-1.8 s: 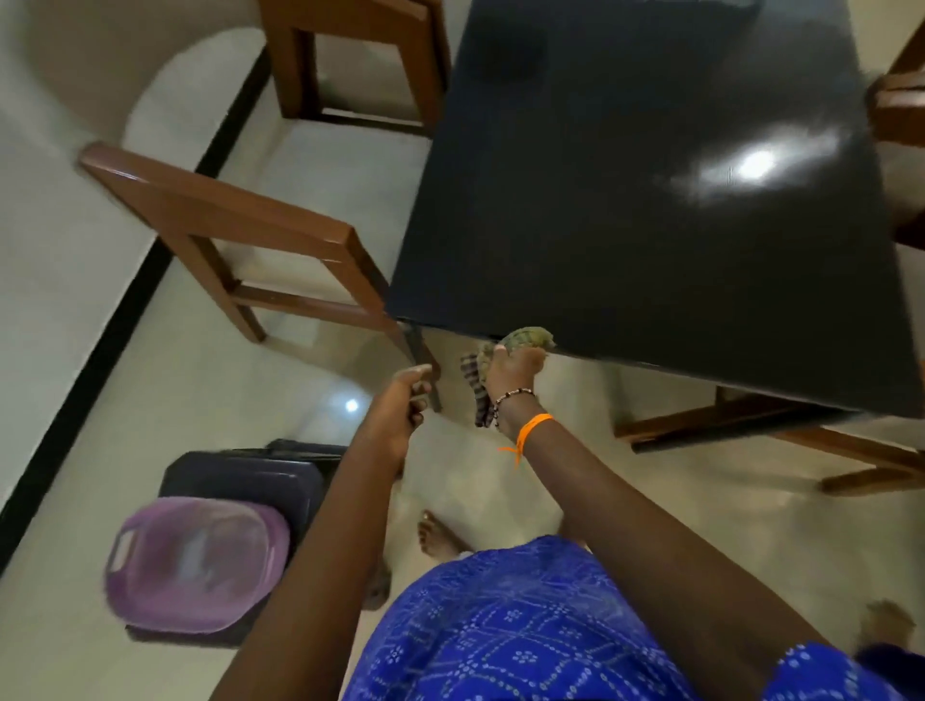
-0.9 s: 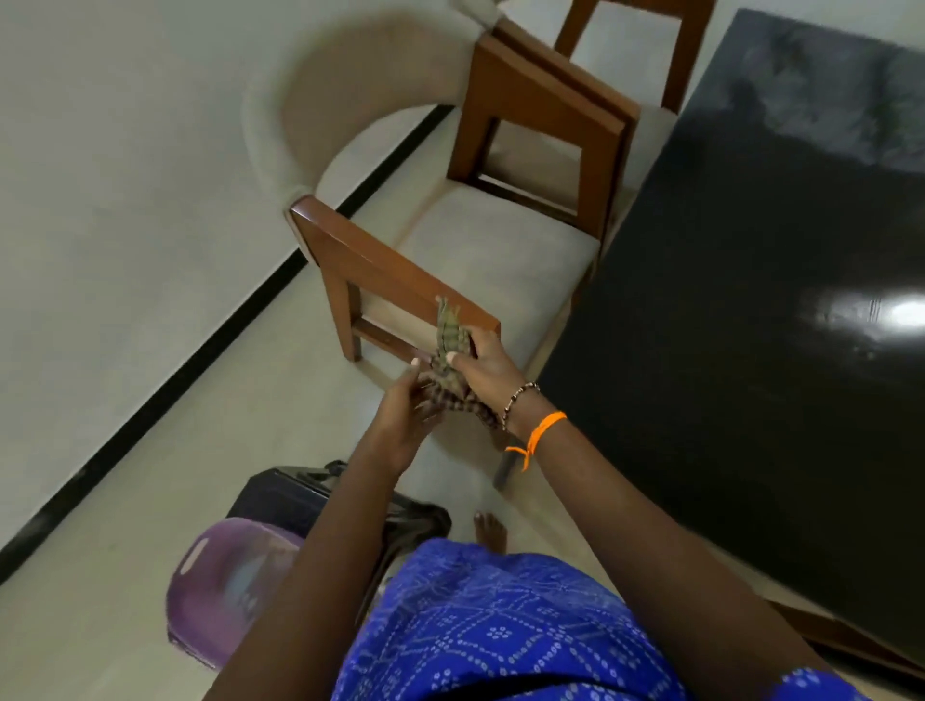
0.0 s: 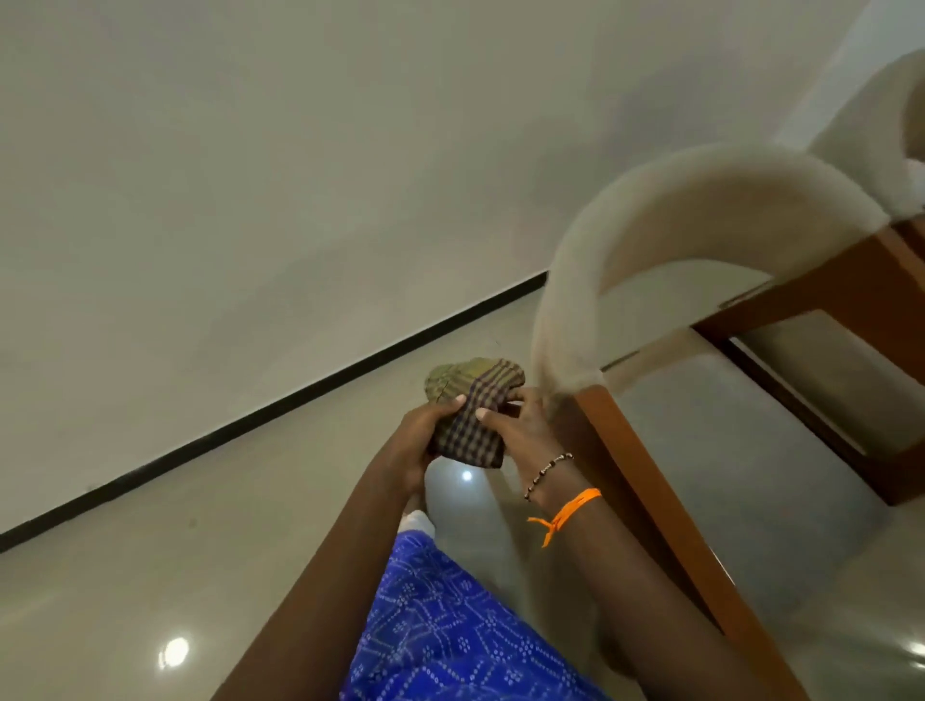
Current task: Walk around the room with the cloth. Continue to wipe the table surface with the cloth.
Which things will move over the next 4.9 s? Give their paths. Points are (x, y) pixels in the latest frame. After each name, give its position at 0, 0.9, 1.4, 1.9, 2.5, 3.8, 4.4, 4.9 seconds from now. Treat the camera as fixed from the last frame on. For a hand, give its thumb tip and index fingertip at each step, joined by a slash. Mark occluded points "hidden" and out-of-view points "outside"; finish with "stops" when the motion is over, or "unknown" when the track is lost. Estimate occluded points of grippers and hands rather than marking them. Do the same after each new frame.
green checkered cloth: (474, 409) (517, 146) (677, 90) (831, 28) outside outside outside outside
left hand: (468, 399)/(469, 402) (506, 131)/(509, 132) (666, 77)/(673, 78) (816, 14)/(824, 16) outside outside outside outside
right hand: (478, 414)/(497, 398) (533, 138)/(550, 152) (695, 86)/(695, 93) (849, 27)/(851, 39) outside outside outside outside

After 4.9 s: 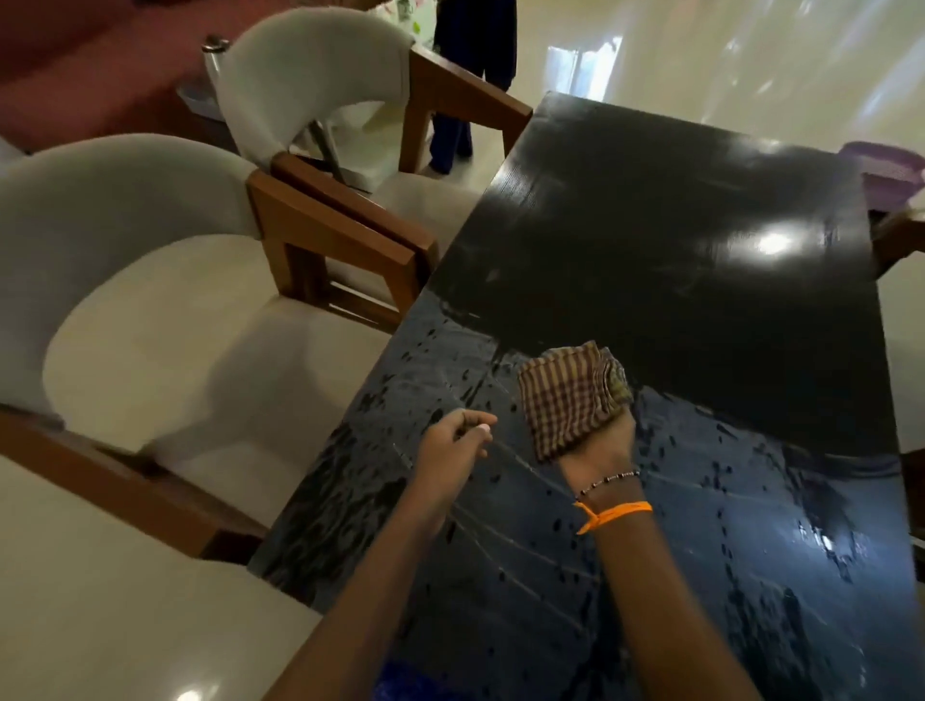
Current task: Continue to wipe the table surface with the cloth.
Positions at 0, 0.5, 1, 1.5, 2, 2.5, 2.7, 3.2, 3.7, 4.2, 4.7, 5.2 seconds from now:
green checkered cloth: (572, 397) (433, 335) (466, 248) (574, 319) (528, 323) (673, 374) (824, 424) (859, 384) (876, 521) (601, 405) (421, 328) (393, 373)
left hand: (482, 423)/(499, 422) (397, 384)/(397, 388) (408, 350)/(410, 341) (464, 355)/(463, 344) (436, 354)/(454, 341) (568, 412)/(570, 401) (641, 439)/(638, 402) (691, 464)/(688, 405) (680, 461)/(683, 413) (496, 439)/(496, 392) (333, 414)/(340, 373) (319, 420)/(318, 368)
right hand: (605, 372)/(561, 352) (405, 343)/(419, 309) (433, 254)/(450, 226) (540, 326)/(560, 299) (492, 323)/(511, 297) (639, 384)/(648, 351) (780, 421)/(796, 390) (815, 377)/(834, 350) (820, 500)/(847, 472) (558, 400)/(582, 365) (386, 347)/(393, 309) (349, 391)/(362, 355)

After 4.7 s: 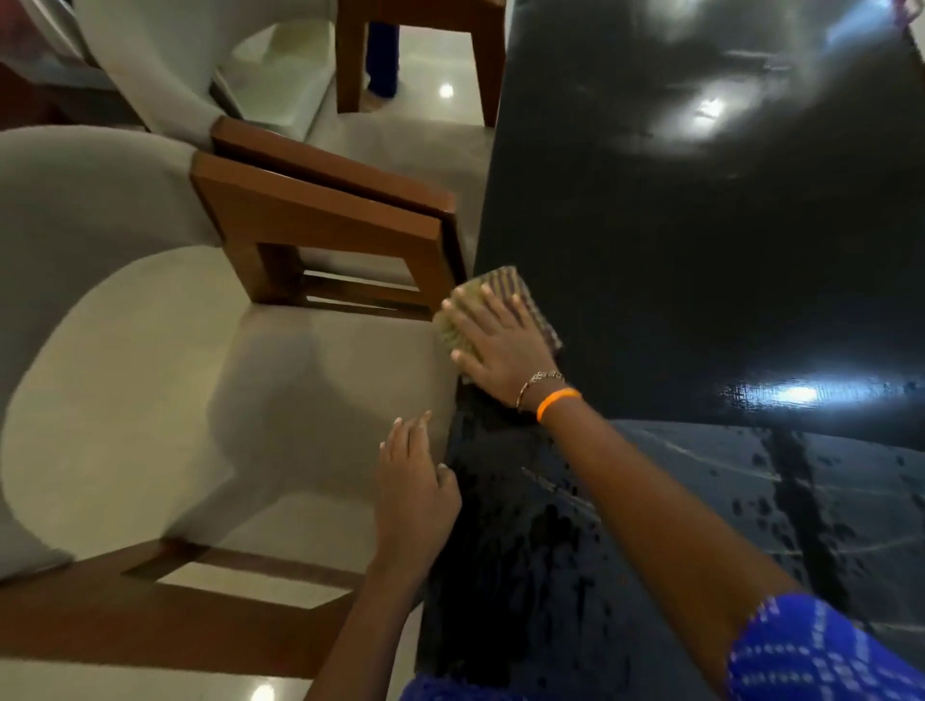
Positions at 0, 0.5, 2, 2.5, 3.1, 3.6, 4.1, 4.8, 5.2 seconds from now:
green checkered cloth: (494, 321) (487, 387) (593, 467) (859, 499) (876, 467) outside outside (528, 531) (465, 429)
left hand: (438, 460)/(424, 406) (427, 475)/(400, 410) (484, 533)/(489, 494) (608, 553)/(609, 518) (803, 587)/(803, 557) (916, 595)/(905, 562) (895, 614)/(883, 568) (462, 635)/(452, 599) (368, 643)/(383, 623)
right hand: (459, 355)/(451, 305) (443, 424)/(438, 374) (555, 507)/(551, 446) (793, 482)/(832, 448) (833, 487)/(834, 432) outside outside (482, 578)/(484, 506) (425, 474)/(413, 424)

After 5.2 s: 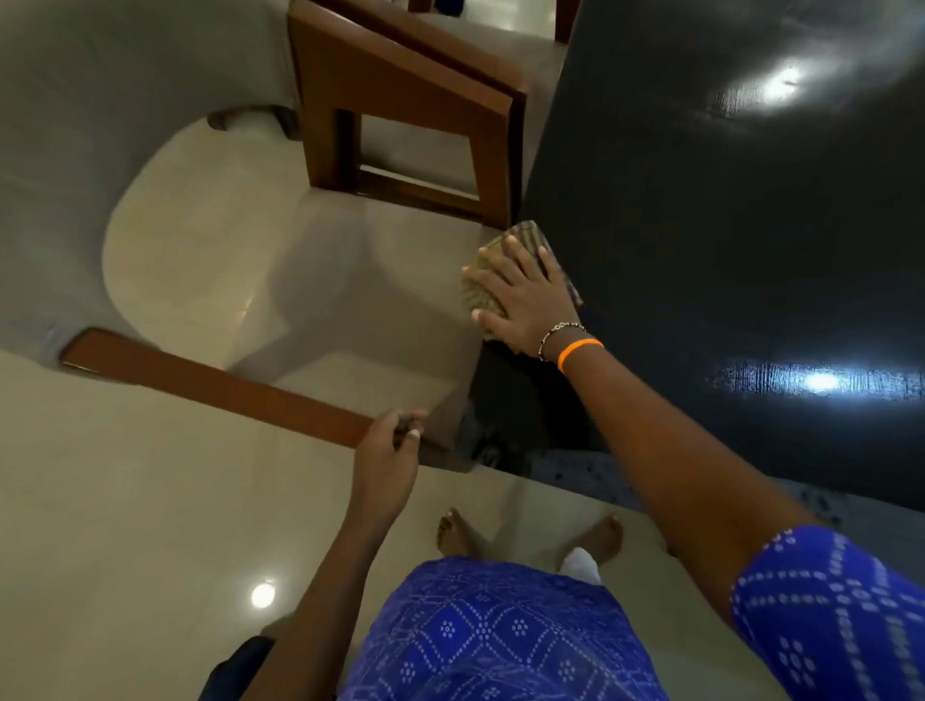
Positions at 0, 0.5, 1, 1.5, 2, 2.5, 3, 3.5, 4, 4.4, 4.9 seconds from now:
green checkered cloth: (517, 276) (493, 418) (828, 504) (675, 462) (872, 505) outside outside (828, 535) (518, 428) (530, 436) (863, 528)
left hand: (415, 430)/(430, 417) (430, 476)/(458, 470) (575, 516)/(582, 501) (599, 520)/(607, 506) (803, 581)/(801, 567) (898, 601)/(901, 598) (868, 597)/(888, 595) (729, 575)/(747, 569) (496, 511)/(516, 507) (508, 512)/(529, 506) (725, 554)/(739, 553)
right hand: (477, 311)/(470, 268) (450, 472)/(440, 416) (778, 522)/(798, 467) (614, 473)/(639, 420) (827, 540)/(835, 478) outside outside (763, 568)/(797, 501) (488, 486)/(488, 419) (507, 491)/(492, 443) (841, 582)/(808, 517)

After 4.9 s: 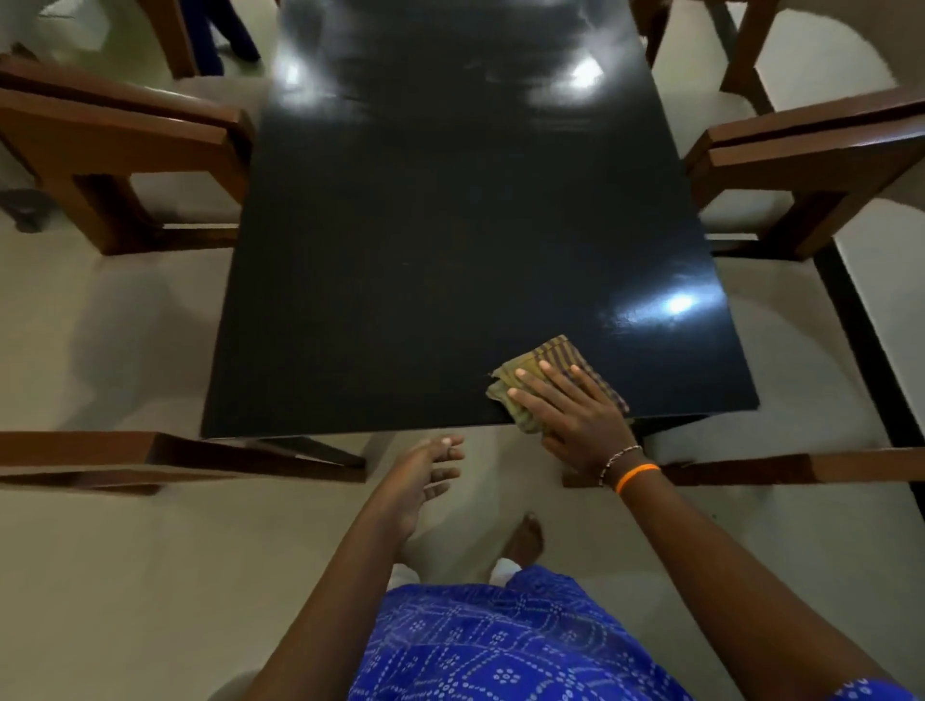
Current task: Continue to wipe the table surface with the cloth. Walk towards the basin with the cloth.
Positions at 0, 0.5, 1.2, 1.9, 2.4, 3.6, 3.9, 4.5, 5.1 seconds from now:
green checkered cloth: (552, 383) (746, 378) (516, 426) (197, 497) (525, 498) outside outside outside outside
left hand: (447, 438)/(464, 434) (582, 450)/(598, 450) (433, 467)/(453, 465) (206, 539)/(223, 520) (499, 457)/(513, 492) outside outside outside outside
right hand: (549, 431)/(516, 390) (748, 419)/(724, 376) (525, 415)/(549, 416) (192, 479)/(184, 475) (517, 491)/(540, 445) outside outside outside outside

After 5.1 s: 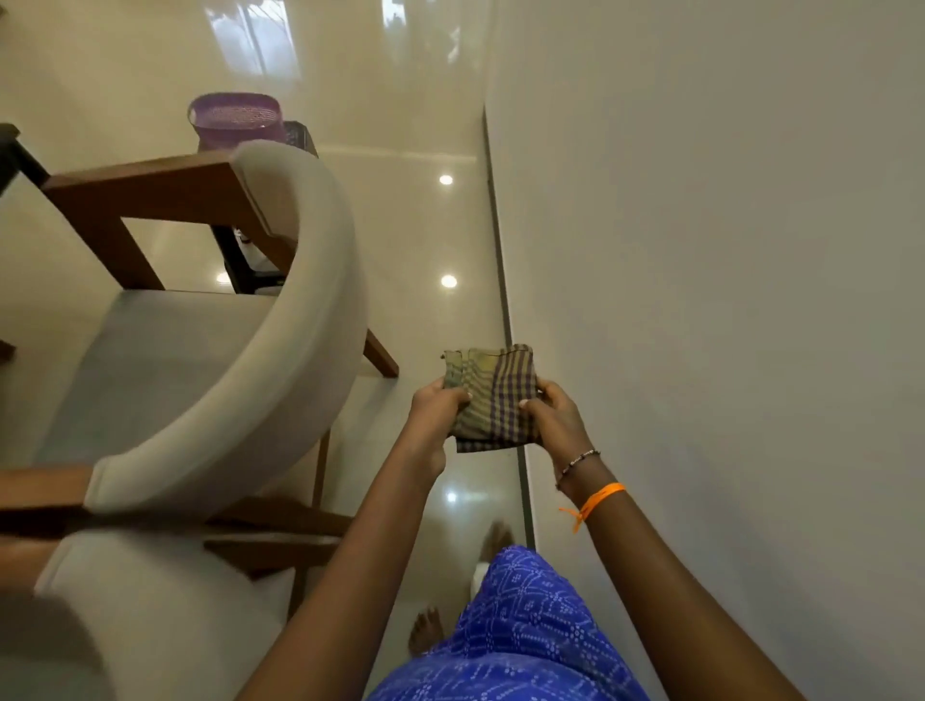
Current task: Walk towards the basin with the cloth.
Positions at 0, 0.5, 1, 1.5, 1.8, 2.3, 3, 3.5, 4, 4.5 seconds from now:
green checkered cloth: (491, 396) (476, 184) (398, 65) outside outside outside outside outside (49, 66) (160, 71)
left hand: (465, 398)/(475, 379) (461, 191)/(463, 169) (391, 62)/(384, 55) outside outside outside outside outside (60, 53)/(61, 72) (149, 51)/(161, 68)
right hand: (526, 408)/(517, 385) (493, 180)/(491, 178) (412, 58)/(409, 57) outside outside outside outside outside (29, 74)/(24, 76) (152, 83)/(167, 91)

